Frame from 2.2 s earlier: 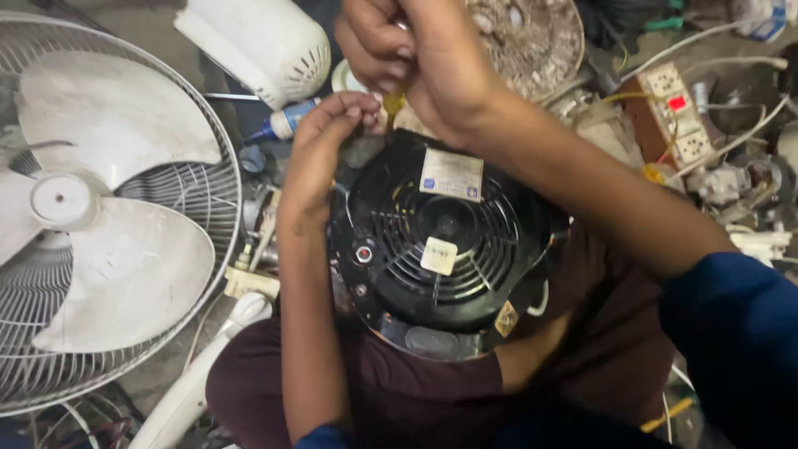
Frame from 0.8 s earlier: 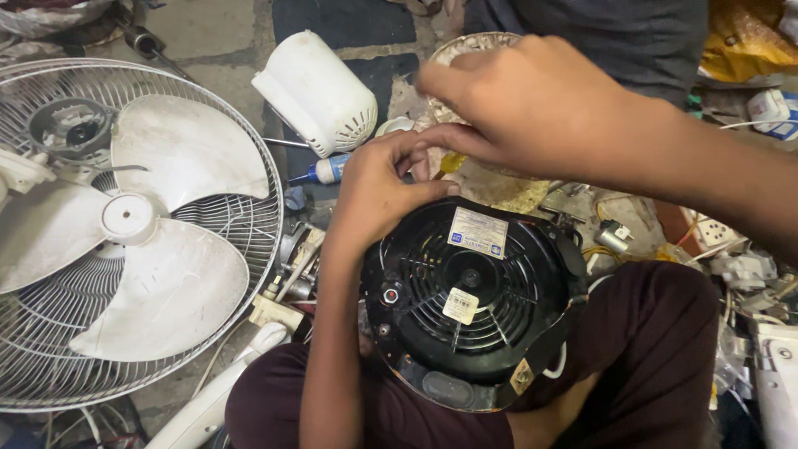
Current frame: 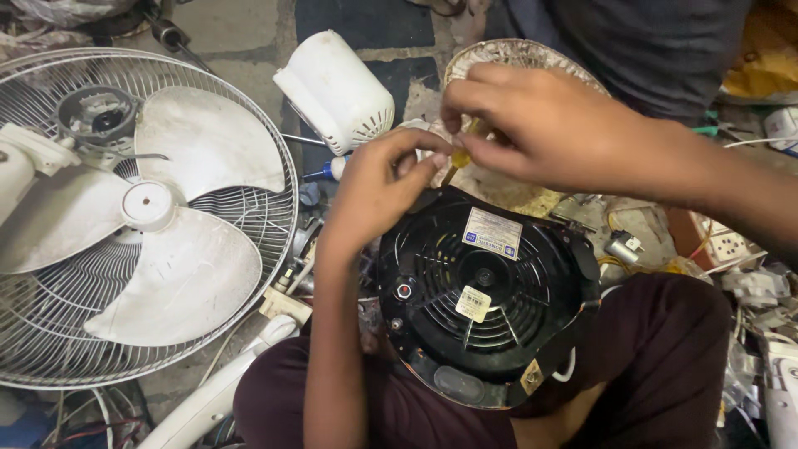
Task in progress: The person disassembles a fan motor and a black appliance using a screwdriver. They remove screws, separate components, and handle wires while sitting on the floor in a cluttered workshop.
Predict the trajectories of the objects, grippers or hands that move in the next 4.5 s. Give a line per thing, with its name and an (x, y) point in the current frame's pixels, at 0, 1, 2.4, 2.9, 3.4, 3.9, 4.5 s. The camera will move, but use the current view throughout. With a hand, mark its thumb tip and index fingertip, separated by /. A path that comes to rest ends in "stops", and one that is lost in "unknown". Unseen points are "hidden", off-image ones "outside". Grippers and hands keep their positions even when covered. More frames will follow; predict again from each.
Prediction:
yellow-handled screwdriver: (463, 152) (665, 191) (647, 220) (657, 216) (613, 186) (634, 189) hidden
left hand: (439, 165)/(444, 151) (419, 159)/(441, 150) (416, 139)/(413, 141) (439, 163)/(460, 148) (583, 217)/(573, 196) (580, 215)/(578, 194) (539, 186)/(527, 181)
right hand: (463, 158)/(453, 117) (690, 192)/(712, 150) (743, 173)/(694, 225) (708, 147)/(670, 199) (722, 117)/(650, 144) (662, 215)/(667, 133) (597, 221)/(588, 205)

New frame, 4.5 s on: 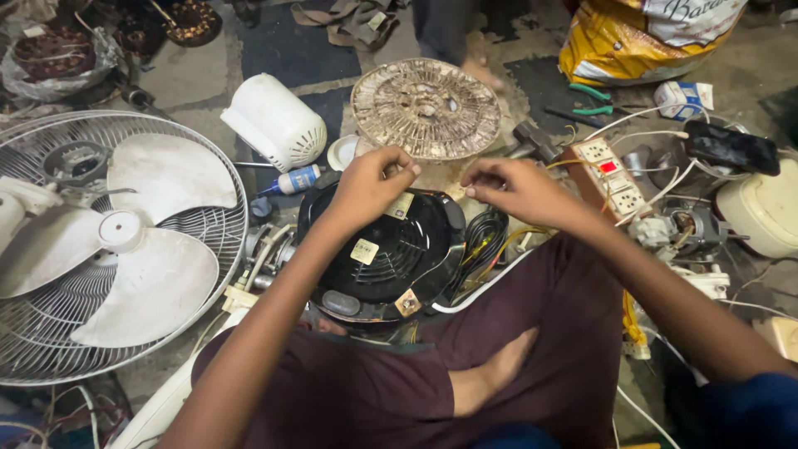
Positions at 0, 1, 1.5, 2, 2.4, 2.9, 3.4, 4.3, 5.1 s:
yellow-handled screwdriver: hidden hidden (497, 186) (496, 160) (476, 164) (466, 163) (516, 140) (496, 222) (523, 258)
black vented appliance base cover: (380, 253) (380, 253) (380, 253) (380, 253) (380, 253) (380, 253) (380, 253) (384, 229) (465, 220)
left hand: (419, 174)/(413, 173) (436, 204)/(445, 194) (436, 209)/(443, 194) (432, 211)/(449, 192) (432, 210)/(444, 194) (459, 194)/(452, 174) (336, 170)/(327, 160) (313, 184)/(314, 167) (449, 183)/(435, 154)
right hand: (467, 194)/(465, 183) (490, 268)/(477, 255) (507, 194)/(508, 172) (497, 159)/(507, 122) (479, 167)/(478, 140) (462, 184)/(446, 123) (541, 119)/(537, 89) (457, 262)/(481, 171) (506, 230)/(507, 201)

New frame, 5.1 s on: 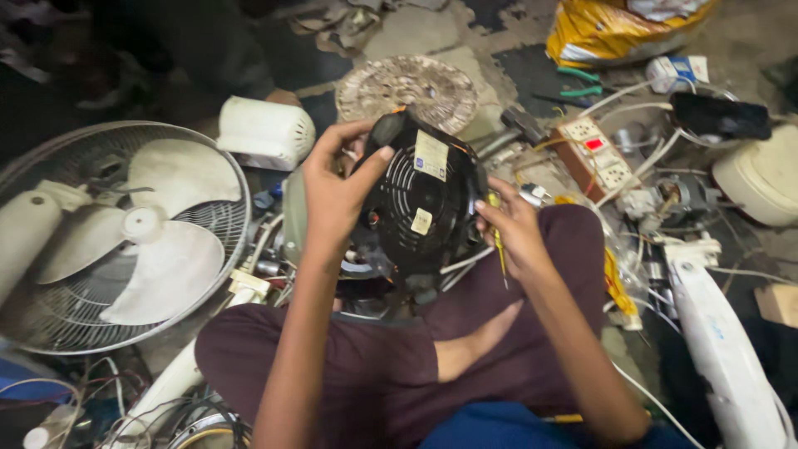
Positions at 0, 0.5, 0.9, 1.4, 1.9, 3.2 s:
yellow-handled screwdriver: (497, 234) (488, 241) (482, 246) (475, 250) (483, 235) (492, 234)
black vented appliance base cover: (421, 193) (464, 220) (448, 227) (450, 227) (447, 227) (444, 222)
left hand: (388, 153)/(375, 128) (484, 172)/(484, 135) (484, 158)/(483, 141) (481, 162)/(480, 136) (480, 162)/(478, 136) (469, 153)/(470, 129)
right hand: (478, 207)/(481, 180) (458, 191)/(453, 186) (489, 199)/(482, 193) (461, 208)/(454, 194) (490, 202)/(489, 194) (502, 207)/(504, 190)

